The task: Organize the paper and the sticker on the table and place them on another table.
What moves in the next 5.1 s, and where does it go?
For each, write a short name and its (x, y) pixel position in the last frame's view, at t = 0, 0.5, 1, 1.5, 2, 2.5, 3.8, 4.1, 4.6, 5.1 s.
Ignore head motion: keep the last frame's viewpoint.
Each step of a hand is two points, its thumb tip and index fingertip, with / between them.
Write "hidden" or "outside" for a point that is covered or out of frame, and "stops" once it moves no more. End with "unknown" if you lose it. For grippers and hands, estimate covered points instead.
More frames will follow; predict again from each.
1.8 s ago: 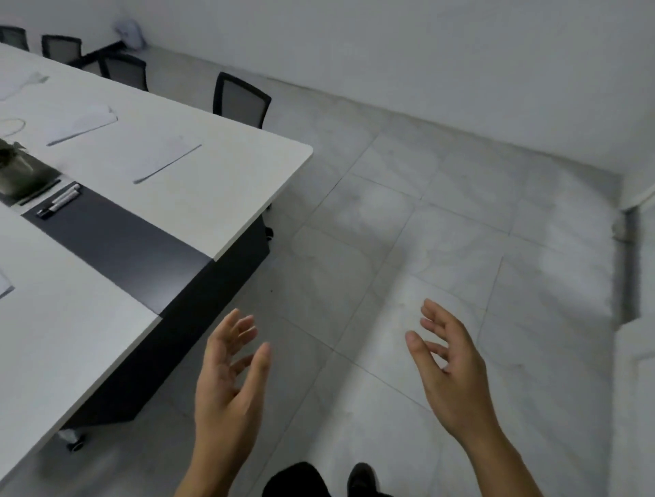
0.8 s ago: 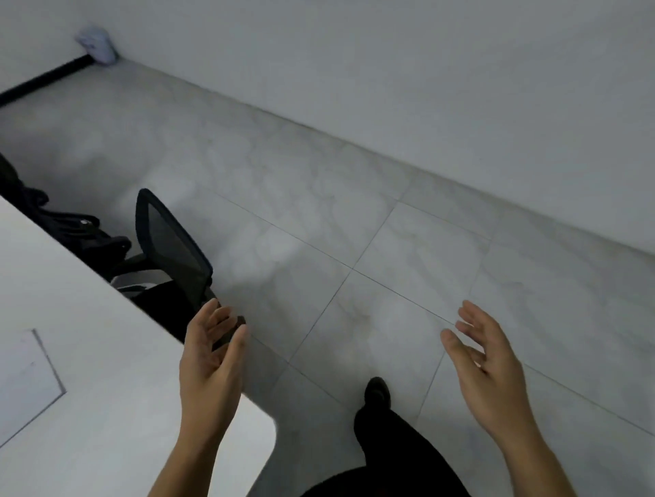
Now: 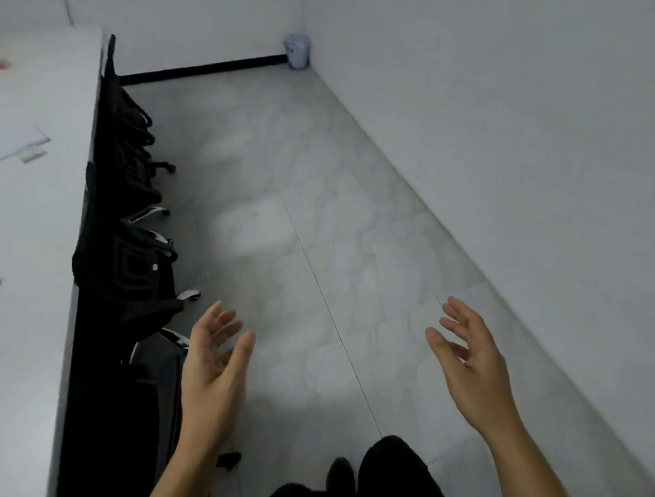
blank white paper stack with binder clip: (16, 133) (16, 133) (16, 133) (16, 133) (16, 133) outside outside (12, 68) (77, 93) (204, 163)
patterned sticky note pad: (32, 156) (32, 156) (32, 156) (32, 156) (32, 156) (31, 155) (1, 128) (45, 92) (188, 82) (331, 135)
left hand: (251, 334)/(226, 304) (249, 153)/(234, 138) (163, 103)/(148, 93) (77, 67)/(59, 65) (23, 103)/(3, 110) (39, 146)/(15, 159) outside (43, 89)/(32, 84) (192, 80)/(187, 66) (337, 132)/(340, 118)
right hand: (431, 333)/(445, 301) (340, 138)/(340, 127) (227, 80)/(225, 71) (134, 51)/(129, 44) (24, 68)/(15, 68) (20, 128)/(13, 122) (26, 78)/(18, 79) (46, 63)/(35, 59) (105, 78)/(98, 76) (207, 132)/(207, 129)

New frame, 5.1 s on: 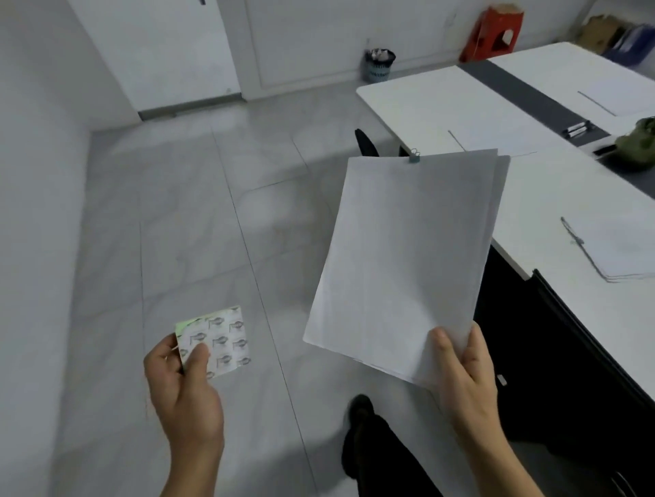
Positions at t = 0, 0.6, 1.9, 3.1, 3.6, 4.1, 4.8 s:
blank white paper stack with binder clip: (407, 261) (316, 74) outside outside outside (548, 61) (546, 66)
patterned sticky note pad: (214, 342) (197, 97) outside outside outside outside (567, 43)
left hand: (199, 348)/(183, 336) (188, 105)/(180, 86) outside outside outside outside (557, 46)/(575, 51)
right hand: (438, 333)/(434, 320) (328, 92)/(328, 86) outside outside outside (532, 50)/(530, 59) (531, 54)/(526, 62)

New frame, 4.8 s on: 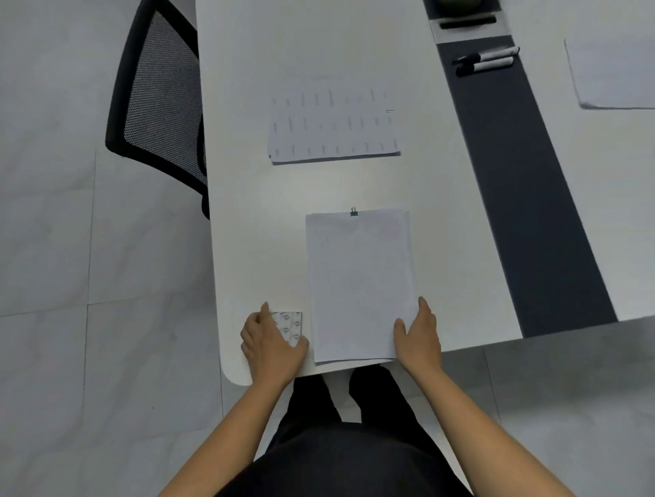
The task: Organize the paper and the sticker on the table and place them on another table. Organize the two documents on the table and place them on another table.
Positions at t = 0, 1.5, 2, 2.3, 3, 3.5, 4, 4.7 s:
blank white paper stack with binder clip: (360, 285) (377, 263) stops
patterned sticky note pad: (286, 328) (271, 319) stops
left hand: (303, 337)/(264, 307) (374, 322)/(368, 289) outside outside outside outside outside outside
right hand: (401, 318)/(422, 298) (598, 435)/(619, 403) outside outside outside outside outside outside

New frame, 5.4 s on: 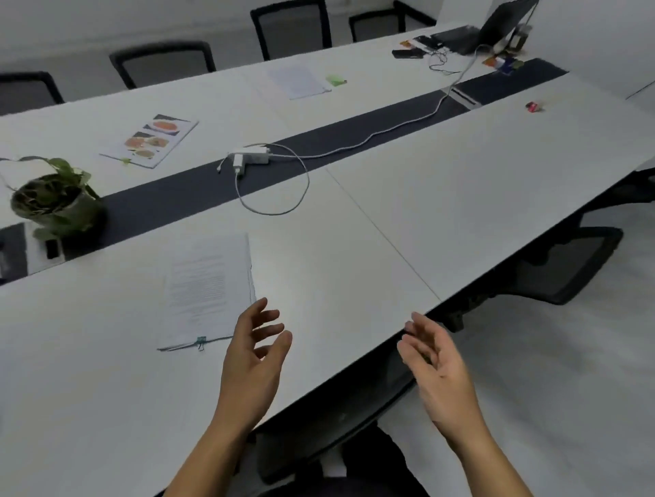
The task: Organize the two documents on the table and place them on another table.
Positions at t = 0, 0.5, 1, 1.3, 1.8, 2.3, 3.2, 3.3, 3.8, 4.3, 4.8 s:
printed document with teal binder clip: (208, 289) (208, 289) (205, 288) (204, 291) (179, 320) (144, 344) (138, 350) (128, 348) (104, 436) outside hidden
handwritten word list with paper clip: outside outside outside outside outside outside (7, 427) outside outside hidden hidden
left hand: (286, 333)/(270, 300) (202, 334)/(170, 316) (158, 370)/(127, 361) (158, 373)/(129, 360) (145, 364)/(127, 363) outside (2, 467)/outside outside outside unknown
right hand: (401, 345)/(410, 316) (288, 281)/(287, 262) (223, 318)/(249, 294) (213, 330)/(244, 313) (193, 340)/(200, 324) (167, 360)/(172, 343) (164, 362)/(167, 347) (154, 359)/(156, 341) (167, 463)/(146, 441) outside unknown

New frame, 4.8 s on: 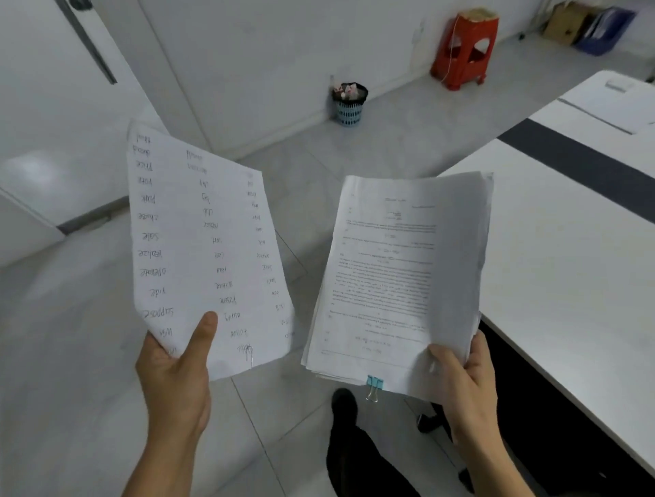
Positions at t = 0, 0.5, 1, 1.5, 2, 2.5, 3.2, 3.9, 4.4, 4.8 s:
printed document with teal binder clip: (401, 282) (332, 83) outside outside outside outside outside outside outside outside
handwritten word list with paper clip: (210, 251) (204, 51) outside outside outside outside outside (646, 34) outside (642, 87)
left hand: (210, 318)/(188, 295) (206, 91)/(191, 70) (310, 8)/outside outside outside outside (637, 70)/(649, 66) outside (639, 69)/(649, 72) (615, 75)/(615, 78)
right hand: (434, 347)/(441, 333) (358, 131)/(362, 118) (392, 59)/(400, 60) (484, 42)/(493, 35) (550, 38)/(559, 35) (598, 46)/(611, 40) (629, 69)/(632, 78) outside (599, 85)/(602, 91) (592, 99)/(590, 110)

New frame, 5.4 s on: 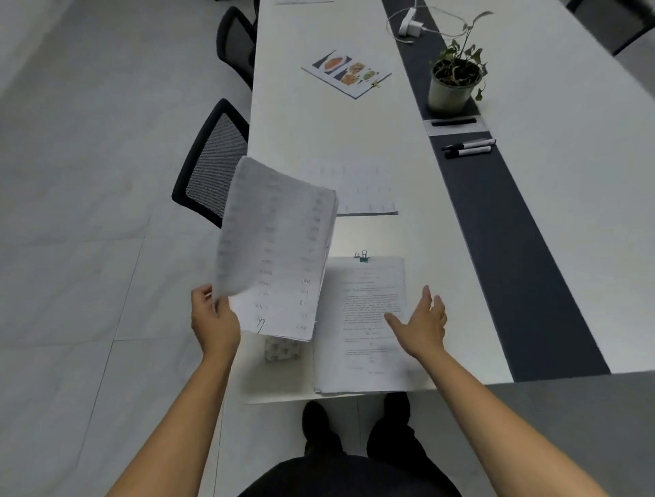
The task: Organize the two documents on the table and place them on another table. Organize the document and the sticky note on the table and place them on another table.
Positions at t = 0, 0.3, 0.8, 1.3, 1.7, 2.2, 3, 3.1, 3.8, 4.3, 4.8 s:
handwritten word list with paper clip: (276, 249) (333, 301) (371, 300) (358, 328) (370, 312) (370, 312) (370, 312) hidden hidden hidden hidden
left hand: (223, 301)/(219, 288) (276, 274)/(291, 265) (336, 313)/(314, 299) (327, 336)/(309, 324) (277, 339)/(261, 318) (137, 376)/(110, 351) outside outside outside outside outside
right hand: (385, 315)/(428, 288) (365, 279)/(367, 217) (406, 312)/(400, 308) (397, 331)/(400, 315) (420, 315)/(425, 289) (262, 310)/(258, 283) (92, 184)/(105, 167) (98, 153)/(111, 140) (96, 2)/outside outside outside

